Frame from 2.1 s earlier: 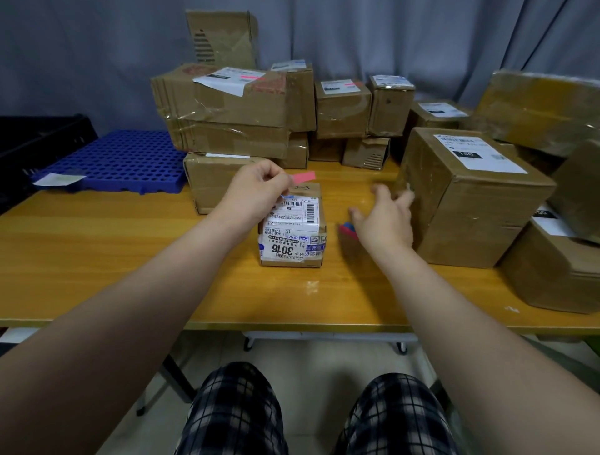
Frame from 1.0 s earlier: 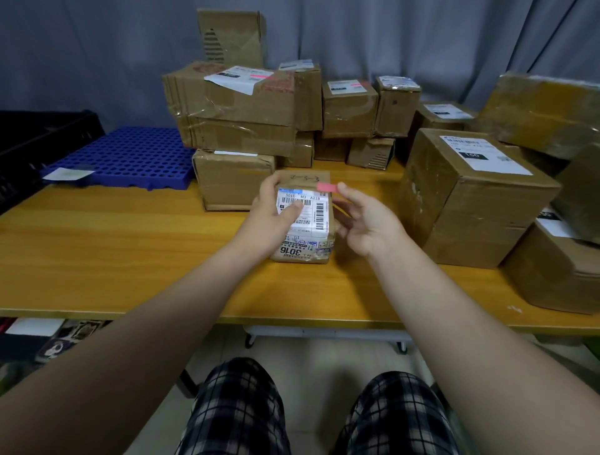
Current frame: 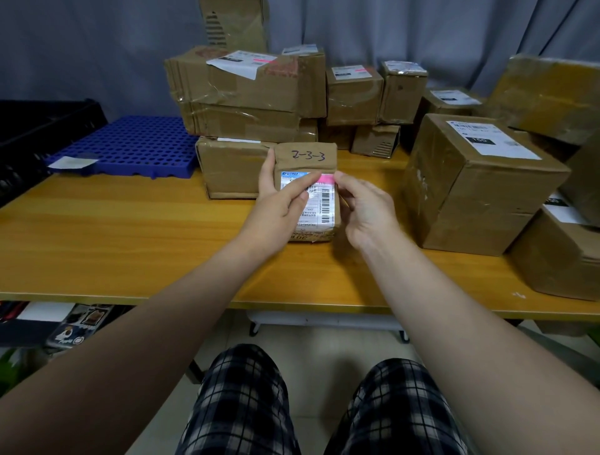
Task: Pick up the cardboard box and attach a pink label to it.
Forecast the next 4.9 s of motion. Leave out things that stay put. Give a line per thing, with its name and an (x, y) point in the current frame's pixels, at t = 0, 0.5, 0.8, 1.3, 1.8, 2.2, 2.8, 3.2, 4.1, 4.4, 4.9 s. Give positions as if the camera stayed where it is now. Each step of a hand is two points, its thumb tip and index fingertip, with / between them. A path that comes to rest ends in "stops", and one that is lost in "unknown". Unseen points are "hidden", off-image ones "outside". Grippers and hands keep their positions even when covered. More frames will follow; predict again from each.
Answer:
small cardboard box marked 3016: (307, 192) (306, 193) (308, 193) (316, 172) (287, 162) (289, 156) (302, 158) (302, 158) hidden hidden hidden
tall cardboard box marked 150: (481, 184) (481, 184) (481, 184) (481, 184) (481, 184) (481, 184) (470, 187) (450, 187) (343, 97) (346, 97) (343, 148)
pink sticky label: (326, 178) (320, 181) (325, 178) (307, 143) (307, 143) (307, 143) (307, 143) (307, 143) hidden hidden hidden
left hand: (305, 195)/(321, 175) (306, 197)/(323, 175) (302, 179)/(287, 155) (280, 177)/(282, 153) (256, 178)/(255, 153) (264, 159)/(262, 138) (390, 164)/(387, 142) (369, 173)/(359, 161) (330, 159)/(287, 92) (325, 158)/(289, 92) (323, 116)/(286, 106)
right hand: (331, 176)/(338, 178) (324, 174)/(347, 167) (324, 188)/(349, 168) (312, 167)/(325, 156) (298, 163)/(297, 147) (306, 157)/(311, 129) (440, 155)/(515, 140) (425, 168)/(487, 132) (349, 131)/(393, 92) (350, 129)/(394, 90) (349, 130)/(364, 132)

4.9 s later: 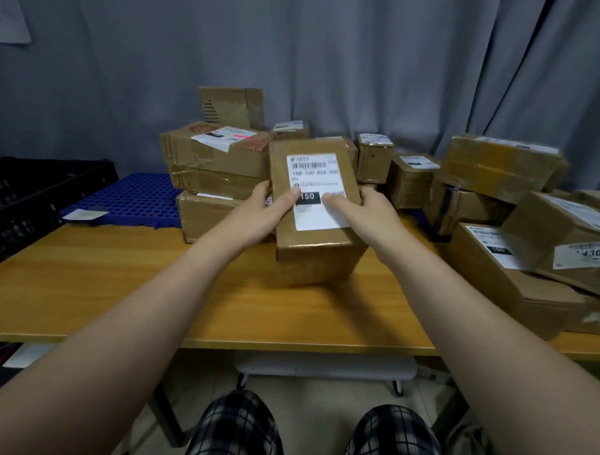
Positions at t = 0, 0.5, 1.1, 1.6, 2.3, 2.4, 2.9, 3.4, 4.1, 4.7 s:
tall cardboard box marked 150: (317, 208) (295, 250) (296, 266) stops
pad of pink and blue sticky labels: (342, 265) (342, 265) (348, 268) (302, 171) (301, 175) (301, 176) (296, 163) (319, 175) (376, 240) (370, 292)
pink sticky label: hidden hidden hidden hidden hidden hidden hidden hidden (335, 206) (331, 190)
left hand: (301, 185)/(273, 174) (279, 201)/(268, 184) (279, 202)/(285, 197) (295, 168)/(293, 150) (306, 185)/(295, 165) (303, 186)/(297, 172) (301, 176)/(293, 178) (316, 181)/(316, 186) (320, 196)/(320, 197) (321, 174)/(315, 186)
right hand: (322, 194)/(336, 195) (331, 196)/(328, 228) (348, 274)/(362, 266) (312, 180)/(299, 176) (314, 181)/(307, 177) (314, 181)/(307, 177) (302, 165)/(304, 170) (316, 176)/(318, 179) (373, 238)/(384, 227) (324, 196)/(334, 185)

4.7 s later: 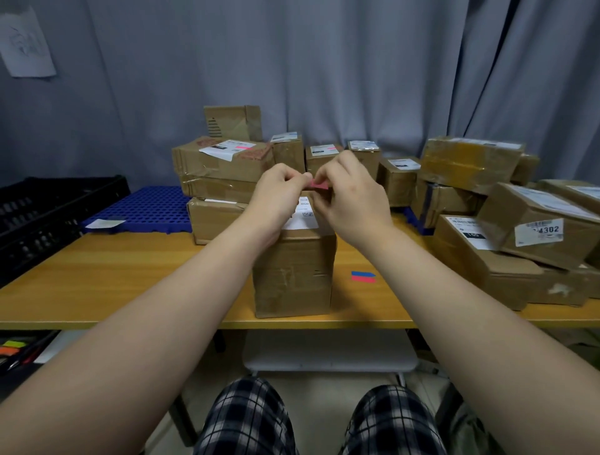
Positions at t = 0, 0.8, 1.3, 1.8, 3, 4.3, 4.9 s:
tall cardboard box marked 150: (294, 258) (298, 251) (294, 213) (293, 214) (321, 186) (282, 114) (276, 119)
pink sticky label: (319, 185) (320, 191) (315, 190) (310, 204) (341, 160) (341, 160) hidden
left hand: (309, 172)/(305, 182) (283, 200)/(261, 212) (288, 214)/(252, 184) (290, 206)/(252, 181) (302, 185)/(281, 168) (268, 83)/(252, 61) (348, 81)/(336, 55)
right hand: (313, 190)/(320, 180) (313, 188)/(319, 191) (316, 188)/(317, 188) (312, 205)/(319, 206) (334, 193)/(351, 156) (289, 90)/(306, 78) (347, 80)/(363, 52)

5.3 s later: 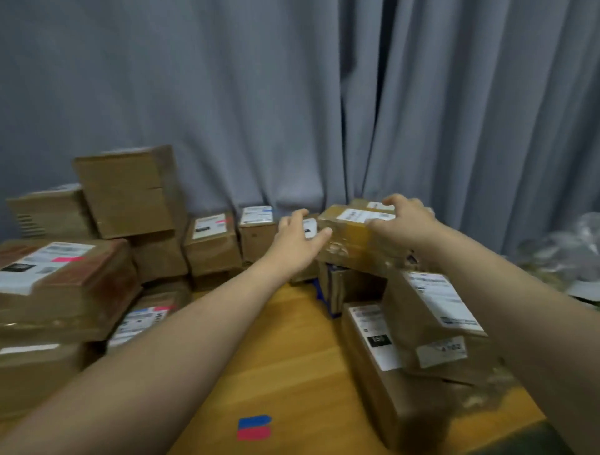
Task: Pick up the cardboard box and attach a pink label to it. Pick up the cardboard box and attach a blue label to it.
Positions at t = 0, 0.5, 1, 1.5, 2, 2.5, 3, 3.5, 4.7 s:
cardboard box with yellow tape: (363, 239) (311, 220) (228, 299) (206, 315) (211, 352) (187, 385) stops
pad of pink and blue sticky labels: (254, 428) (254, 428) (254, 428) (254, 428) (257, 425) (269, 413) (220, 321) (210, 339) (205, 350)
left hand: (329, 226)/(306, 207) (281, 213)/(265, 223) (198, 288)/(183, 255) (215, 311)/(157, 267) (210, 321)/(208, 310) (217, 352)/(221, 337) (212, 325)/(210, 306) (220, 342)/(217, 321) (211, 351)/(209, 351)
right hand: (367, 217)/(384, 198) (331, 224)/(343, 212) (239, 315)/(271, 304) (238, 316)/(260, 323) (249, 425)/(267, 386) (265, 414)/(274, 402) (235, 322)/(235, 313) (222, 334)/(219, 329) (216, 339)/(214, 343)

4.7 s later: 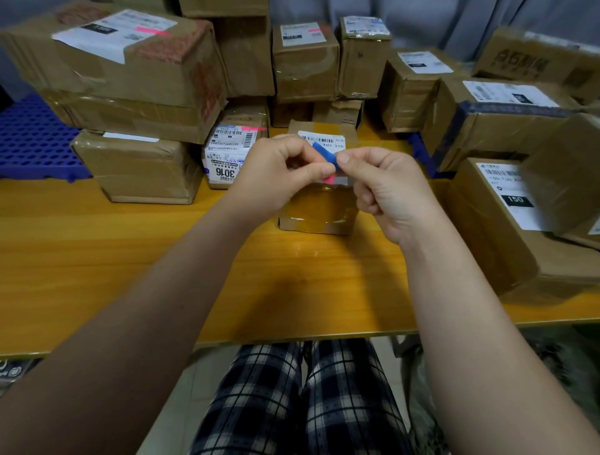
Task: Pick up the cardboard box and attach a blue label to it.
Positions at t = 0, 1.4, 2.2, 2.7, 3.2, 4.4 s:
cardboard box with yellow tape: (319, 188) (319, 188) (321, 177) (327, 160) (325, 155) (318, 153)
pad of pink and blue sticky labels: (327, 163) (379, 231) stops
blue sticky label: hidden (343, 148) (358, 133) (367, 137) (351, 145) outside
left hand: (331, 167)/(325, 168) (338, 148)/(340, 157) (313, 130)/(279, 128) (310, 143)/(288, 124) (305, 152)/(284, 127) (306, 163)/(284, 153)
right hand: (338, 154)/(332, 160) (381, 158)/(389, 144) (357, 128)/(364, 128) (373, 134)/(378, 134) (361, 143)/(369, 146) (345, 161)/(360, 147)

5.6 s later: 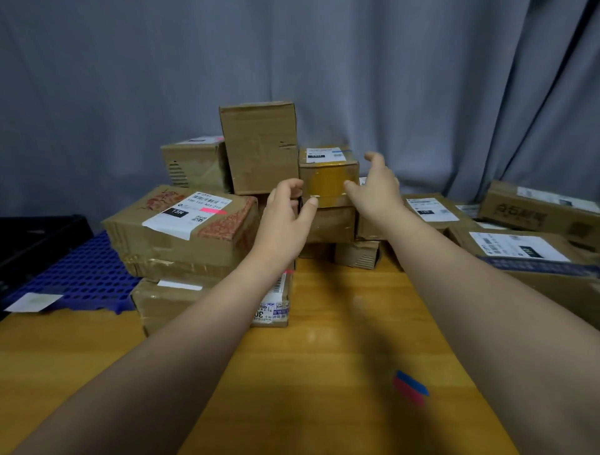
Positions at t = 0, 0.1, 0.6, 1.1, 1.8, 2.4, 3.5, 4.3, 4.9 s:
cardboard box marked 4302: outside outside outside outside (573, 328) (384, 247) (348, 326) (354, 363) (354, 363)
pad of pink and blue sticky labels: (411, 387) (411, 387) (411, 387) (411, 387) (411, 387) (411, 387) (407, 391) (370, 308) (371, 303)
left hand: (314, 196)/(303, 179) (317, 200)/(309, 184) (372, 296)/(370, 283) (546, 348)/(517, 326) outside/(579, 324) (371, 299)/(354, 249) (339, 319)/(315, 301) (376, 319)/(374, 301) (369, 309)/(373, 300)
right hand: (348, 178)/(366, 152) (349, 183)/(356, 164) (453, 284)/(445, 282) (567, 343)/outside outside (416, 299)/(430, 258) (394, 393)/(402, 386) (381, 314)/(369, 302) (381, 313)/(368, 301)

